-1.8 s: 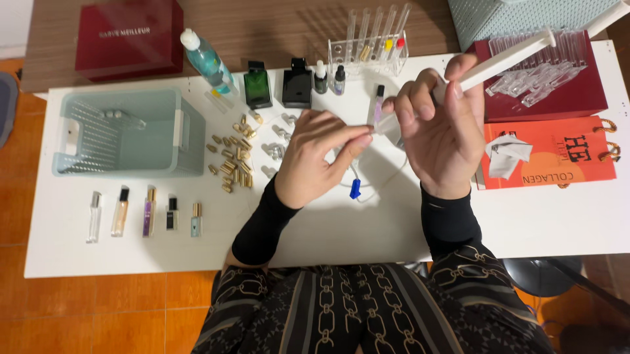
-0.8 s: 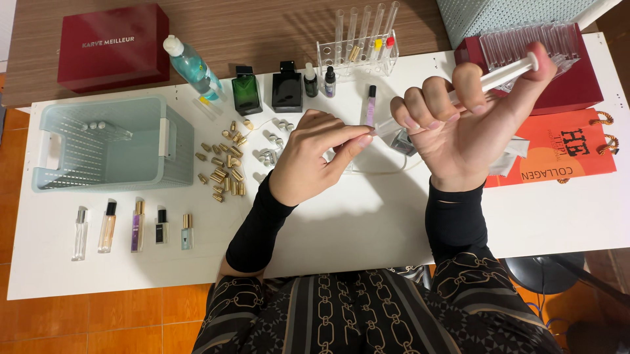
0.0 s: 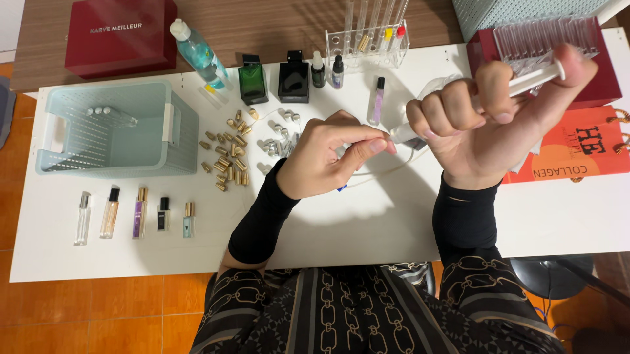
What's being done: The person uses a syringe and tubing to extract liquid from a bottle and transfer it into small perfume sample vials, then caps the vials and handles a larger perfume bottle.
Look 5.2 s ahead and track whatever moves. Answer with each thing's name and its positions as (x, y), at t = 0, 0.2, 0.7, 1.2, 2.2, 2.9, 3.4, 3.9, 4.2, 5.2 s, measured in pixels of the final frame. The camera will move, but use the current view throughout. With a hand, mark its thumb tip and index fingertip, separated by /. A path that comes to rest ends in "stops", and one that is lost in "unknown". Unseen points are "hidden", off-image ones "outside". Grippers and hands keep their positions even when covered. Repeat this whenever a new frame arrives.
clear plastic syringe: (477, 102) (487, 117) (386, 149) (360, 143) (375, 119) (565, 68) (577, 63) (572, 51) (560, 64) (500, 60)
clear tubing with blue clamp: (349, 185) (347, 193) (325, 148) (314, 125) (340, 116) (369, 200) (328, 144) (329, 139) stops
left hand: (378, 146)/(386, 147) (378, 155)/(387, 161) (228, 63)/(253, 65) (200, 70)/(212, 46) (335, 115)/(339, 106) (365, 172)/(376, 171) (334, 131)/(323, 114) (268, 301)/(275, 286) (271, 279)/(274, 267) (279, 261)/(278, 245)
right hand: (578, 67)/(499, 115) (586, 84)/(501, 134) (345, 161)/(351, 116) (364, 143)/(328, 119) (344, 120)/(353, 110) (601, 76)/(569, 79) (628, 80)/(579, 89) outside/(592, 83) outside/(585, 88) (556, 32)/(510, 72)

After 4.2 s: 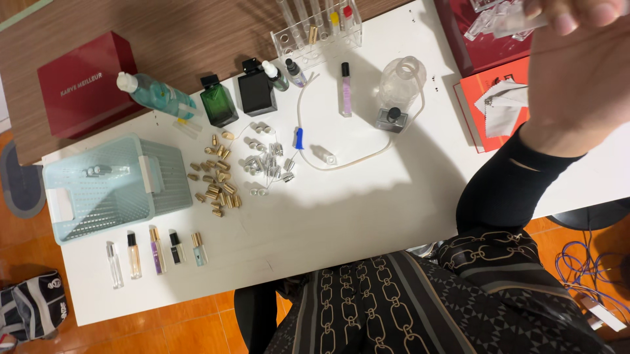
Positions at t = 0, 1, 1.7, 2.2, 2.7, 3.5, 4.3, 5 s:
clear plastic syringe: (537, 18) (465, 21) (450, 31) (545, 108) (539, 112) (424, 86) (393, 106) (358, 128)
small clear glass vial: (325, 155) (325, 155) (325, 155) (325, 155) (321, 169) (340, 143) (339, 151) (333, 154)
left hand: (286, 276)/(287, 263) (290, 259)/(287, 243) (297, 284)/(291, 262) (329, 193)/(315, 157) (329, 174)/(321, 166) (341, 157)/(338, 133) (341, 164)/(338, 141) (339, 165)/(331, 144)
right hand: outside/(572, 43) outside/(480, 34) (605, 7)/(529, 53) outside/(563, 139) outside/(538, 146) (501, 31)/(451, 97) (437, 53)/(429, 111) (387, 92)/(376, 93)

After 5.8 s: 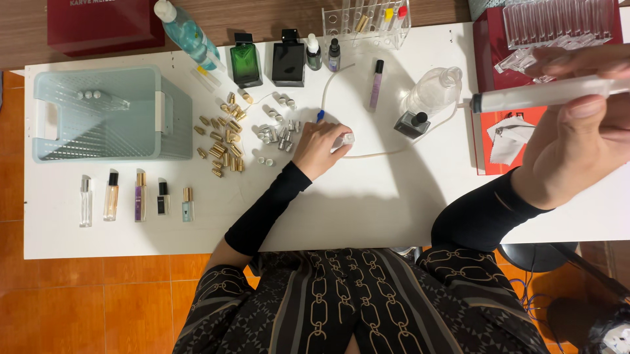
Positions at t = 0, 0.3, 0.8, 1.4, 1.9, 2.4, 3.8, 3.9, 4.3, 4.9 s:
clear plastic syringe: (551, 94) (561, 84) (542, 94) (432, 98) (396, 108) (397, 114) (499, 105) (502, 108) (524, 110) (522, 102)
clear tubing with blue clamp: (321, 117) (322, 137) (333, 136) (305, 152) (295, 151) (306, 155) (332, 126) (327, 123) (327, 111) (326, 119)
left hand: (349, 147)/(347, 134) (330, 101)/(326, 81) (350, 96)/(344, 88) (321, 100)/(325, 87) (319, 105)/(319, 93) (322, 105)/(323, 96) (329, 105)/(342, 128) (328, 102)/(339, 122) (328, 115)/(345, 85) (326, 124)/(339, 67)
right hand: (545, 105)/(565, 81) (552, 104)/(577, 81) (556, 111)/(593, 85) (434, 103)/(430, 86) (377, 121)/(385, 92) (377, 121)/(381, 97) (478, 103)/(502, 85) (480, 108)/(502, 88) (501, 104)/(530, 87) (501, 94)/(527, 73)

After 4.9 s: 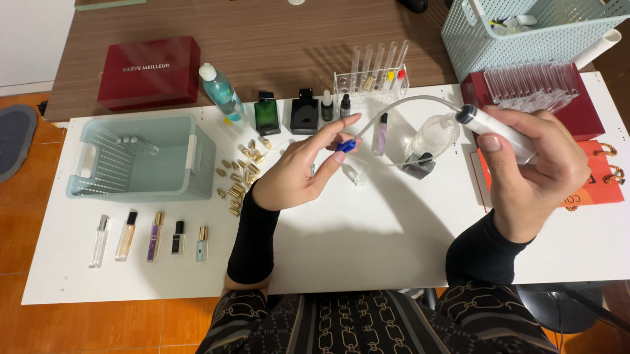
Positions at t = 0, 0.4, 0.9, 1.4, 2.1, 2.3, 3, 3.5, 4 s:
clear plastic syringe: (497, 133) (448, 114) (344, 133) (325, 142) (313, 140) (320, 135) (365, 138) (554, 36) (459, 80)
clear tubing with blue clamp: (346, 147) (346, 156) (289, 151) (283, 97) (259, 86) (267, 84) (299, 102) (332, 182) (373, 208)
left hand: (344, 154)/(355, 110) (343, 150)/(338, 130) (314, 124)/(339, 119) (290, 114)/(318, 118) (260, 96)/(285, 98) (271, 94)/(294, 96) (312, 106)/(340, 99) (254, 120)/(285, 103) (377, 142)/(381, 134)
right hand: (480, 127)/(497, 113) (454, 124)/(466, 96) (362, 151)/(382, 142) (341, 173)/(351, 166) (339, 182)/(354, 179) (350, 179)/(365, 176) (345, 154)/(349, 118) (608, 111)/(582, 70) (541, 72)/(466, 101)

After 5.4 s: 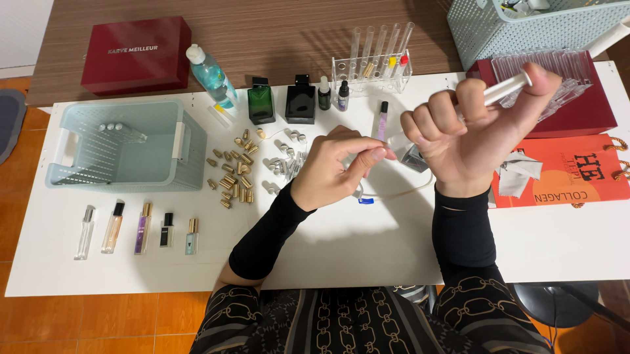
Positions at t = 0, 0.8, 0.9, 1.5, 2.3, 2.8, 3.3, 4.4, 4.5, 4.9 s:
clear plastic syringe: (461, 110) (480, 136) (451, 145) (353, 174) (368, 163) (367, 162) (373, 156) (590, 110) (596, 106) (518, 78)
clear tubing with blue clamp: (366, 201) (353, 184) (349, 179) (326, 168) (329, 143) (316, 126) (332, 135) (374, 180) (372, 178) (351, 179)
left hand: (383, 151)/(390, 156) (321, 122)/(336, 128) (302, 112)/(317, 121) (167, 90)/(183, 86) (327, 145)/(332, 112) (303, 112)/(311, 101) (322, 129)/(326, 119) (361, 175)/(369, 166) (360, 175)/(367, 165) (348, 172)/(357, 166)
right hand: (544, 77)/(481, 120) (499, 155)/(452, 141) (418, 165)/(419, 133) (342, 192)/(333, 152) (365, 172)/(353, 155) (359, 173)/(348, 146) (348, 156)/(343, 135) (606, 109)/(585, 102) (628, 110)/(584, 107) (605, 61)/(526, 103)

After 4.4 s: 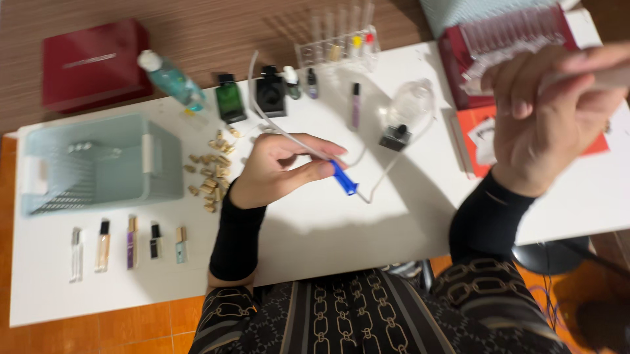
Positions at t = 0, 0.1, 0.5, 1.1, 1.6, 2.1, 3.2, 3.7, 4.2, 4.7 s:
clear plastic syringe: (561, 79) (570, 71) (489, 43) (448, 53) (446, 57) (475, 48) (425, 97) (414, 106) (399, 113) (385, 118)
clear tubing with blue clamp: (344, 178) (341, 175) (330, 171) (337, 182) stops
small clear glass vial: (332, 152) (332, 152) (332, 152) (332, 152) (336, 134) (338, 147) (357, 145) stops
left hand: (331, 173)/(338, 162) (331, 171)/(338, 160) (328, 163)/(337, 155) (325, 148)/(317, 137) (341, 140)/(331, 117) (347, 149)/(342, 135) (360, 154)/(359, 132) (361, 157)/(362, 135) (362, 159)/(361, 137) (357, 157)/(354, 135)
right hand: (577, 77)/(556, 68) (603, 73)/(557, 72) (581, 14)/(502, 69) (505, 13)/(474, 52) (511, 20)/(479, 58) (529, 15)/(491, 60) (485, 54)/(450, 116) (459, 62)/(443, 117) (429, 79)/(421, 92) (418, 99)/(401, 104)

